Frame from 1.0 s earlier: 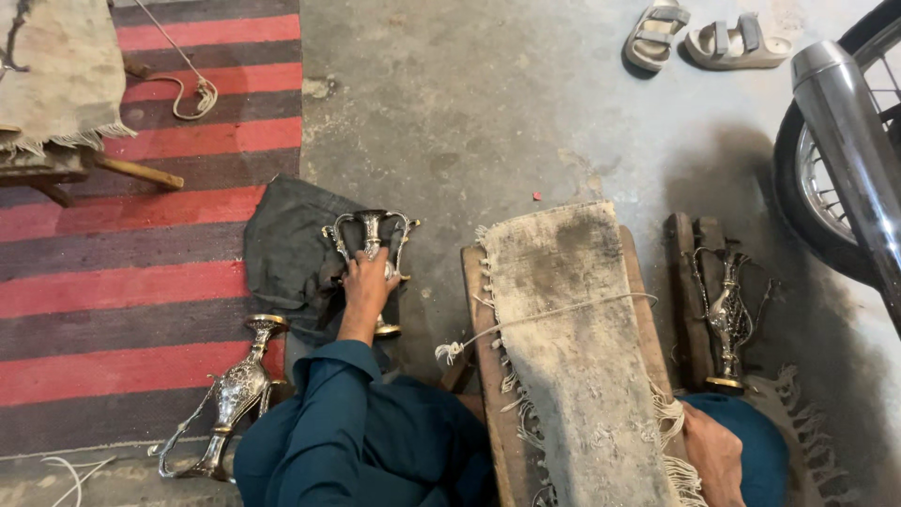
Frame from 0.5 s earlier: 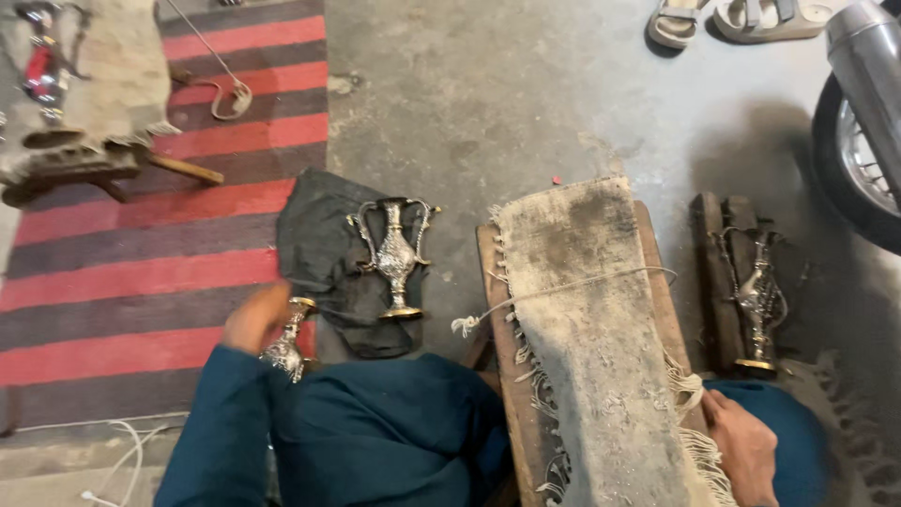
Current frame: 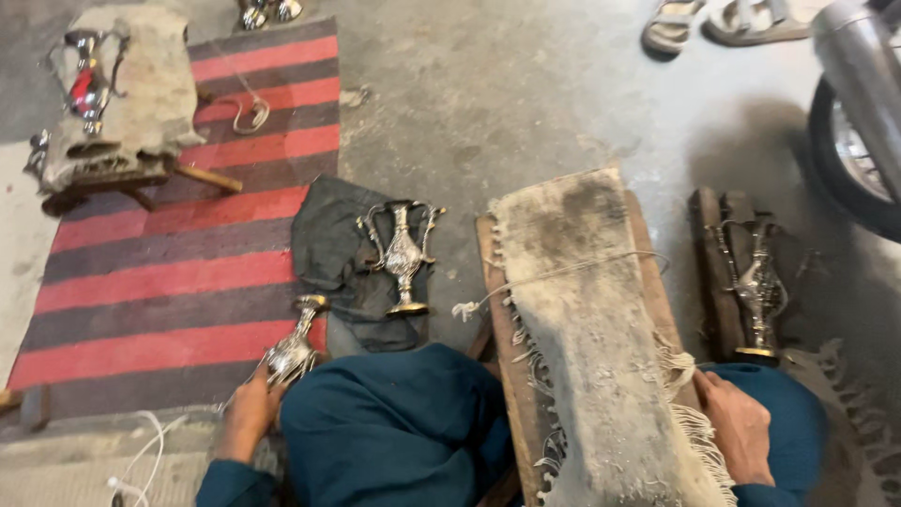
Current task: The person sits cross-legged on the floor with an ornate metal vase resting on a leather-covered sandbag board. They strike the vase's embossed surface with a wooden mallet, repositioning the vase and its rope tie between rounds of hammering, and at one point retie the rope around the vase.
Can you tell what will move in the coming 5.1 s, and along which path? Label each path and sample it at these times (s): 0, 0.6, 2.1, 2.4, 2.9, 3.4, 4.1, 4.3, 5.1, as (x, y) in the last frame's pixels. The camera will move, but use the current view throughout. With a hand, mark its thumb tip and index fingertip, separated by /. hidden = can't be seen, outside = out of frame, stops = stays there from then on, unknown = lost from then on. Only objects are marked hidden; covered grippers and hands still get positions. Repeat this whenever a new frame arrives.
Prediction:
large embossed silver vase with two handles: hidden (262, 288) (573, 326) (587, 325) (581, 323) (581, 323) (575, 312) (579, 312) (591, 314)
thin knotted white rope: (560, 275) (560, 275) (588, 365) (588, 353) (601, 350) (570, 339) (537, 326) (545, 321) (555, 328)
left hand: (295, 373)/(273, 345) (253, 349)/(236, 301) (572, 446)/(586, 392) (622, 473)/(637, 422) (554, 359)/(540, 341) (479, 381)/(478, 364) (595, 452)/(615, 421) (585, 448)/(613, 419) (603, 445)/(613, 425)
right hand: (694, 382)/(686, 366) (680, 299)/(682, 269) (660, 425)/(657, 419) (690, 394)/(705, 401) (673, 397)/(687, 396) (645, 307)/(649, 290) (604, 298)/(599, 290) (608, 327)/(605, 313) (620, 311)/(626, 279)

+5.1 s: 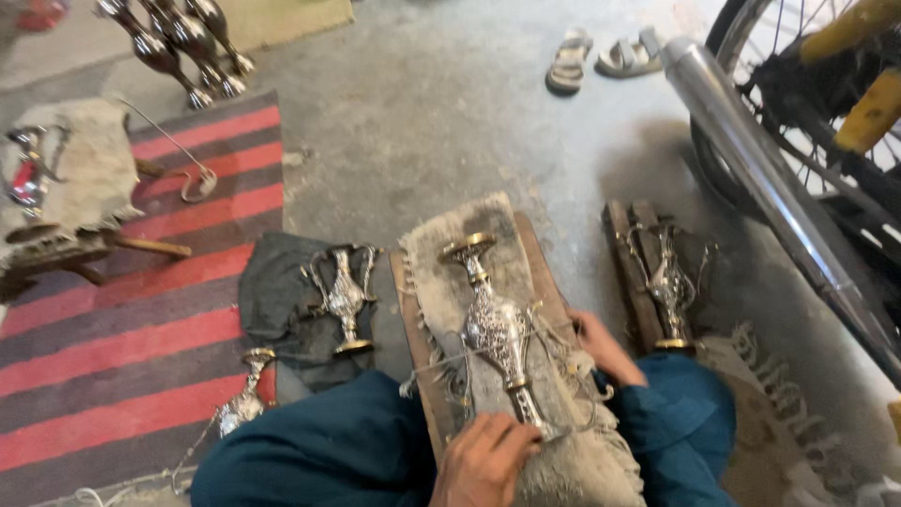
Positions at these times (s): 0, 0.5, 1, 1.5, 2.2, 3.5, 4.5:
thin knotted white rope: (481, 349) (481, 349) (481, 349) (481, 349) (492, 361) (464, 396) (464, 396)
small dark metal chisel: hidden (638, 381) (598, 339) (567, 347) (588, 326) (527, 367) (502, 362)
wooden stick mallet: hidden hidden hidden hidden hidden (405, 506) (396, 410)
left hand: (525, 453)/(530, 432) (492, 478)/(486, 460) (479, 455)/(481, 438) (459, 496)/(450, 447) (479, 381)/(457, 371) outside/(381, 500) (393, 459)/(384, 403)
right hand: (540, 325)/(544, 295) (639, 379)/(630, 357) (592, 347)/(605, 330) (560, 364)/(563, 338) (559, 328)/(577, 325) (508, 392)/(501, 365) (496, 392)/(481, 357)

